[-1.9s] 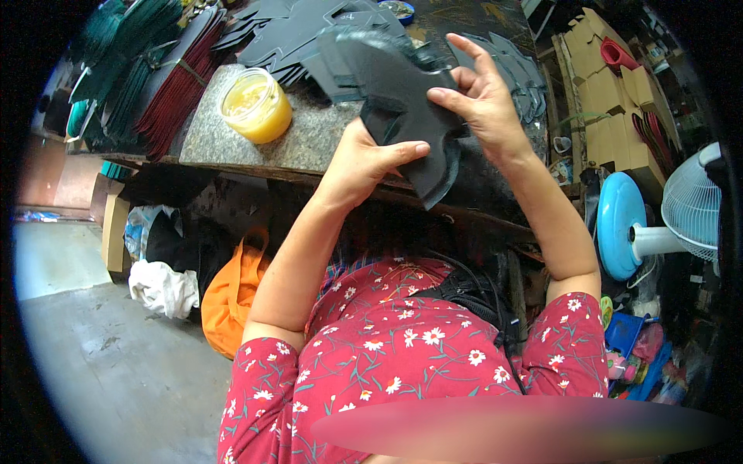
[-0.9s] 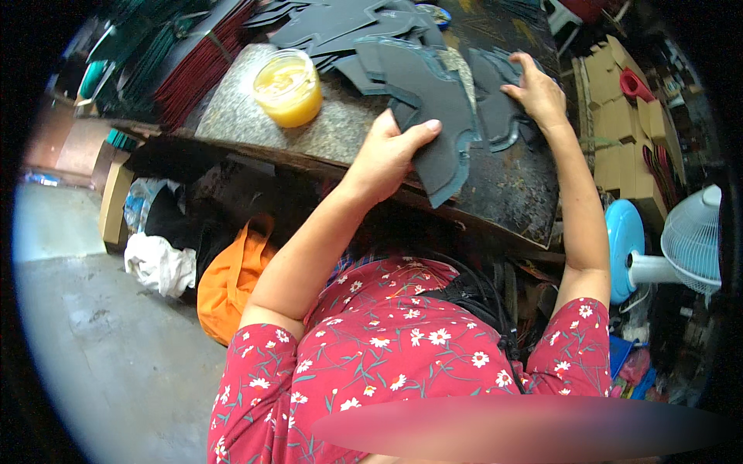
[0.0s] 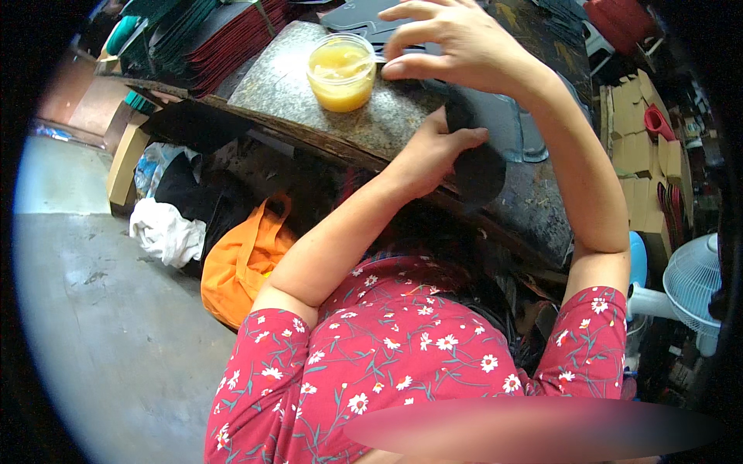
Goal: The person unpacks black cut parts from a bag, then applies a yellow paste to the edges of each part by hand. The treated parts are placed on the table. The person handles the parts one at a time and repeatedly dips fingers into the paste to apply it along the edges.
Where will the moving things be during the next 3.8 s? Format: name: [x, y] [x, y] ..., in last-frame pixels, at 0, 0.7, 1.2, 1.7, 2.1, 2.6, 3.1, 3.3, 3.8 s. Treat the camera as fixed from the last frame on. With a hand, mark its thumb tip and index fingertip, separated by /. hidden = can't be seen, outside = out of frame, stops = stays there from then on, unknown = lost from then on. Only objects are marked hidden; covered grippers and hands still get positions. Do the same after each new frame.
stack of black cut parts: [476, 145] [462, 138] [463, 160] [450, 139] [457, 129] [459, 78] [452, 79] [449, 77] [447, 68]
left hand: [483, 132]/[480, 118] [471, 109]/[463, 89] [472, 133]/[471, 106] [451, 105]/[454, 90] [440, 86]/[442, 74] [460, 103]/[456, 84] [458, 97]/[456, 85] [458, 97]/[457, 84] [451, 89]/[450, 74]
right hand: [397, 76]/[402, 51] [497, 98]/[504, 63] [530, 107]/[480, 83] [556, 105]/[473, 112] [553, 106]/[506, 79] [528, 105]/[515, 68] [495, 126]/[485, 80] [532, 124]/[470, 92] [482, 183]/[461, 132]

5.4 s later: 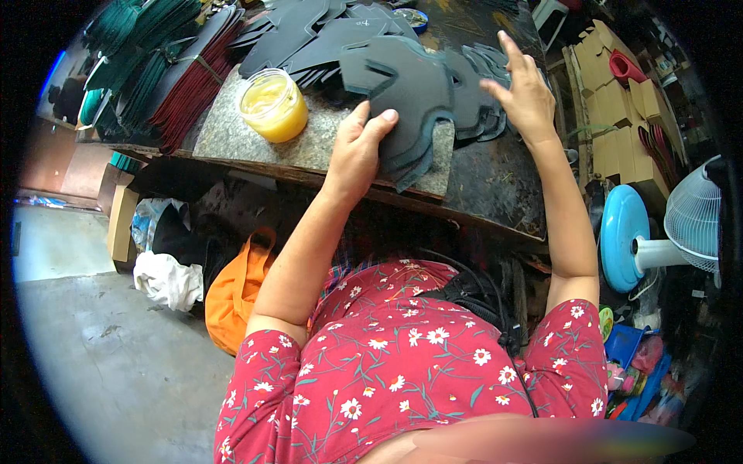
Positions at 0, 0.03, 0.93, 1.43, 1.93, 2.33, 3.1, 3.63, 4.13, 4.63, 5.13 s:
stack of black cut parts: [412, 93] [416, 92] [415, 144] [409, 152] [401, 144] [412, 132] [419, 126] [407, 96] [399, 90] [390, 84] [385, 83]
left hand: [391, 114]/[396, 98] [396, 116]/[402, 102] [414, 124]/[409, 89] [406, 121]/[408, 93] [394, 112]/[398, 85] [398, 98]/[398, 84] [401, 98]/[406, 85] [406, 111]/[407, 103] [401, 103]/[408, 98] [391, 97]/[398, 92] [395, 98]/[399, 90]
right hand: [481, 88]/[499, 38] [476, 84]/[498, 34] [437, 100]/[418, 64] [482, 128]/[422, 103] [473, 162]/[430, 122] [412, 52]/[393, 35] [380, 86]/[381, 64] [451, 92]/[437, 62] [460, 117]/[441, 77] [483, 138]/[421, 121] [431, 199]/[412, 135]

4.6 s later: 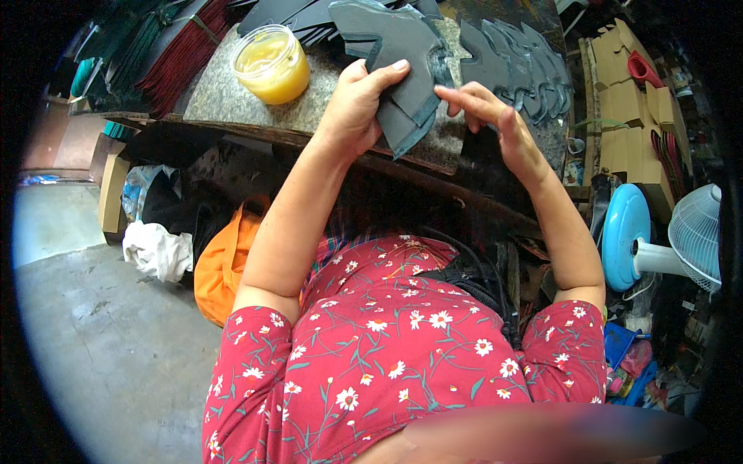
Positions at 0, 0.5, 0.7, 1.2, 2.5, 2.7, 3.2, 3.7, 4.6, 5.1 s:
stack of black cut parts: [404, 49] [398, 47] [401, 47] [399, 43] [407, 113] [402, 95] [403, 116] [401, 117] [386, 94] [395, 111]
black cut part: hidden hidden hidden [445, 70] [461, 84] stops
left hand: [404, 62]/[412, 58] [409, 63]/[413, 56] [410, 66]/[415, 60] [437, 91]/[434, 76] [398, 68]/[379, 42] [390, 65]/[381, 42] [403, 85]/[397, 47] [398, 85]/[402, 52] [371, 66]/[371, 35] [388, 84]/[395, 44]
right hand: [506, 116]/[436, 91] [441, 174]/[425, 104] [439, 152]/[432, 91] [462, 68]/[477, 25] [318, 78]/[301, 36] [407, 20]/outside [478, 47]/[409, 29] [456, 64]/[410, 32] [493, 89]/[437, 54] [505, 89]/[427, 55]

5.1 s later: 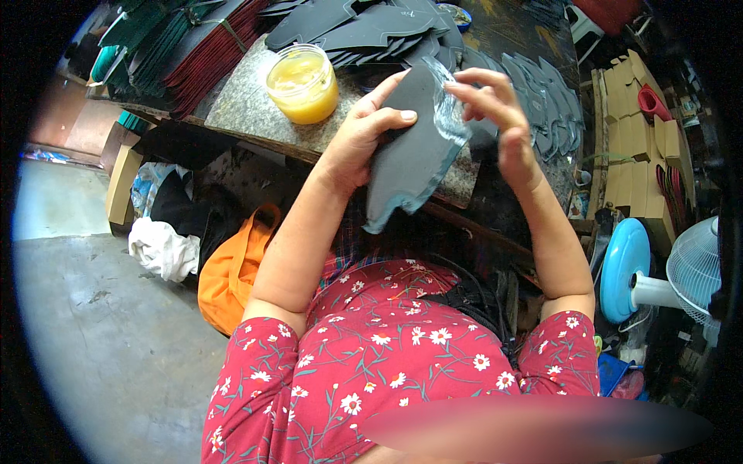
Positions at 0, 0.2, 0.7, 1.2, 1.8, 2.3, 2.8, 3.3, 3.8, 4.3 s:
stack of black cut parts: [416, 142] [409, 152] [402, 138] [434, 147] [436, 116] [421, 89] [407, 83] [401, 73] [400, 73] [419, 86]
left hand: [411, 115]/[420, 75] [409, 128]/[429, 86] [400, 119]/[420, 76] [424, 101]/[425, 79] [410, 85]/[408, 68] [428, 114]/[429, 99] [424, 102]/[432, 91] [415, 92]/[421, 83] [416, 93]/[420, 82] [422, 111]/[431, 97]
right hand: [522, 131]/[450, 89] [500, 118]/[440, 76] [493, 103]/[444, 79] [296, 89]/[294, 71] [468, 64]/[459, 18] [472, 91]/[473, 51] [466, 133]/[443, 84] [478, 143]/[445, 121] [458, 153]/[425, 140] [482, 110]/[460, 77]

